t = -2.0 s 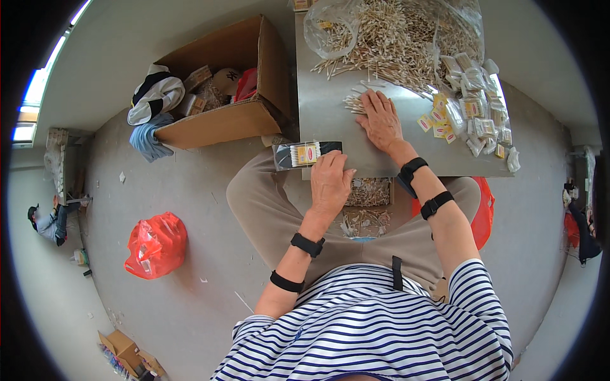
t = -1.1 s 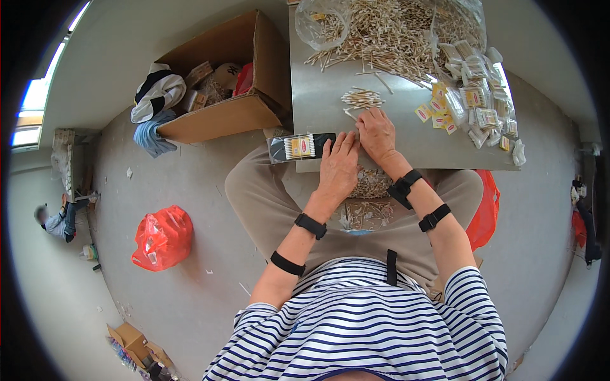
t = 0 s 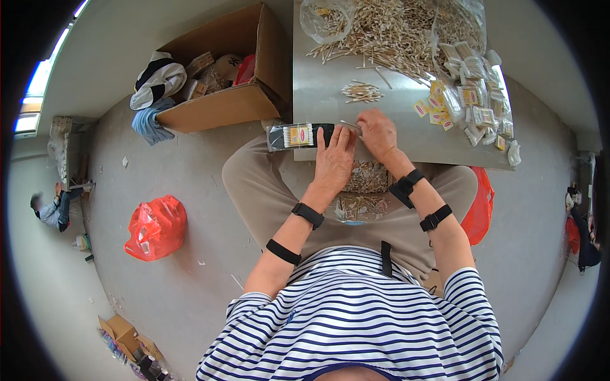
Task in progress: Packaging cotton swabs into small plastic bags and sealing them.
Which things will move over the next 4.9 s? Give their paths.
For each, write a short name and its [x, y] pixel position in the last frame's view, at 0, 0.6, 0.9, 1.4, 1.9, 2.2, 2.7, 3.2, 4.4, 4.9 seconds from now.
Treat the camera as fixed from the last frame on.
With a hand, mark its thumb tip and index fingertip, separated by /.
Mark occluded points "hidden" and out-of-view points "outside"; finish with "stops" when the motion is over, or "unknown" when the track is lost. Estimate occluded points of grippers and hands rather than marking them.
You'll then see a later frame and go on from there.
right hand: [361, 122]/[361, 118] [373, 99]/[374, 99] [369, 114]/[370, 113] [370, 112]/[370, 109] [370, 116]/[372, 114] [365, 118]/[367, 117] [356, 130]/[357, 128] [361, 114]/[360, 113] [341, 104]/[344, 104] [368, 124]/[370, 125]

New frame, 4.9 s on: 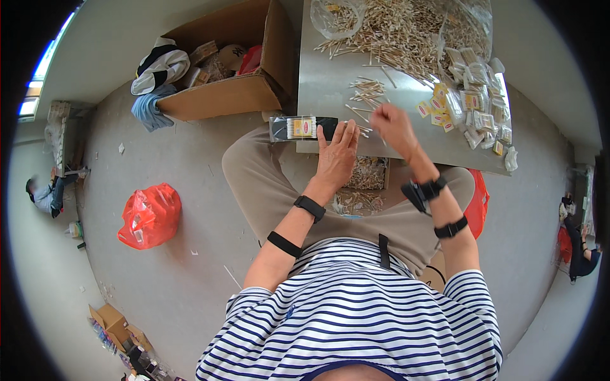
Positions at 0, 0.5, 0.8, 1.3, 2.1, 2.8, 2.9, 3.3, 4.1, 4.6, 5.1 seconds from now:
bunch of wooden cotton swabs: [358, 130] [356, 125] [354, 125] [357, 130] [344, 126] [345, 128] [347, 127] [354, 128] stops
left hand: [349, 160]/[354, 128] [348, 159]/[354, 128] [348, 158]/[355, 127] [344, 154]/[352, 126] [331, 150]/[335, 127] [335, 146]/[339, 123] [336, 149]/[340, 125] [347, 161]/[351, 125] stops
right hand: [369, 121]/[372, 122] [363, 119]/[362, 115] [365, 126]/[360, 122] [353, 169]/[362, 124] [349, 169]/[357, 123] unknown

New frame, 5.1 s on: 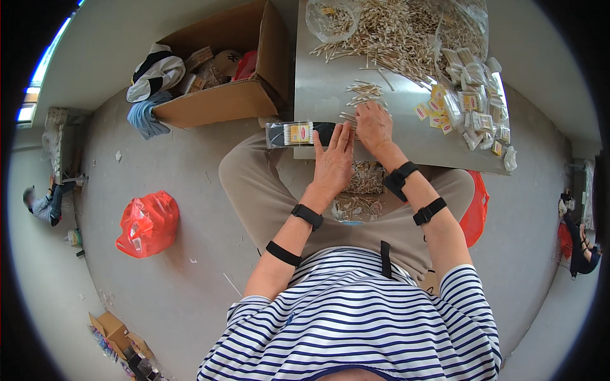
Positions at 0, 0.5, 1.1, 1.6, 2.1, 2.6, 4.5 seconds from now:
right hand: [362, 117]/[360, 112] [359, 159]/[360, 127] [360, 154]/[360, 123] [389, 104]/[390, 100] [392, 106]/[396, 105] [388, 109]/[389, 106] [370, 117]/[371, 115]

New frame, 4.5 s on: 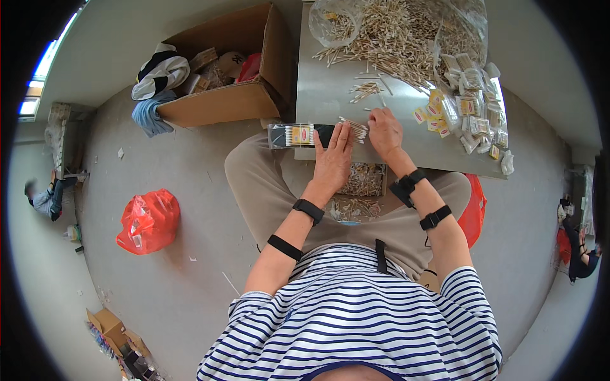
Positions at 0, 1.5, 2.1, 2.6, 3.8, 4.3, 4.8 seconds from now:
right hand: [368, 120]/[369, 118] [381, 120]/[383, 112] [363, 101]/[362, 97] [371, 90]/[369, 91] [367, 116]/[367, 115] [362, 136]/[374, 110] [347, 164]/[355, 119]

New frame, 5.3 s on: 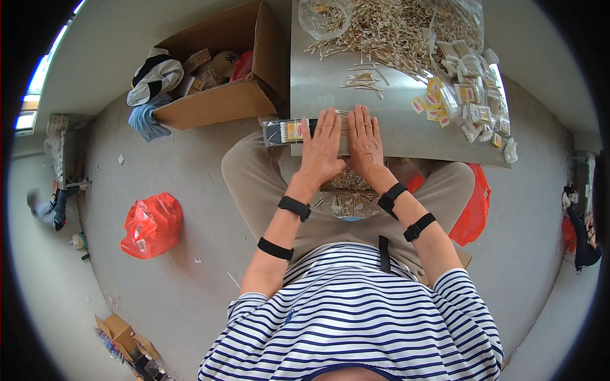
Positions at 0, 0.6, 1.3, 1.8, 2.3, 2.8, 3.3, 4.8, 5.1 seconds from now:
left hand: [340, 160]/[338, 116] [335, 162]/[333, 115] [337, 168]/[332, 119] [331, 149]/[331, 118] [330, 148]/[334, 117] [332, 145]/[336, 116] [325, 158]/[327, 125] [329, 157]/[333, 140] [327, 150]/[330, 133]

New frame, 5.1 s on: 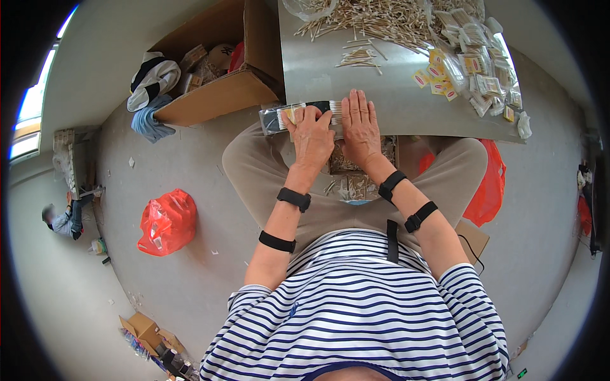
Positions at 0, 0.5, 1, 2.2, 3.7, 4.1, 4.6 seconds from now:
left hand: [329, 132]/[331, 115] [330, 129]/[332, 112] [329, 125]/[331, 109] [336, 141]/[337, 103] [340, 135]/[340, 103] [331, 140]/[327, 100] [337, 141]/[327, 100]

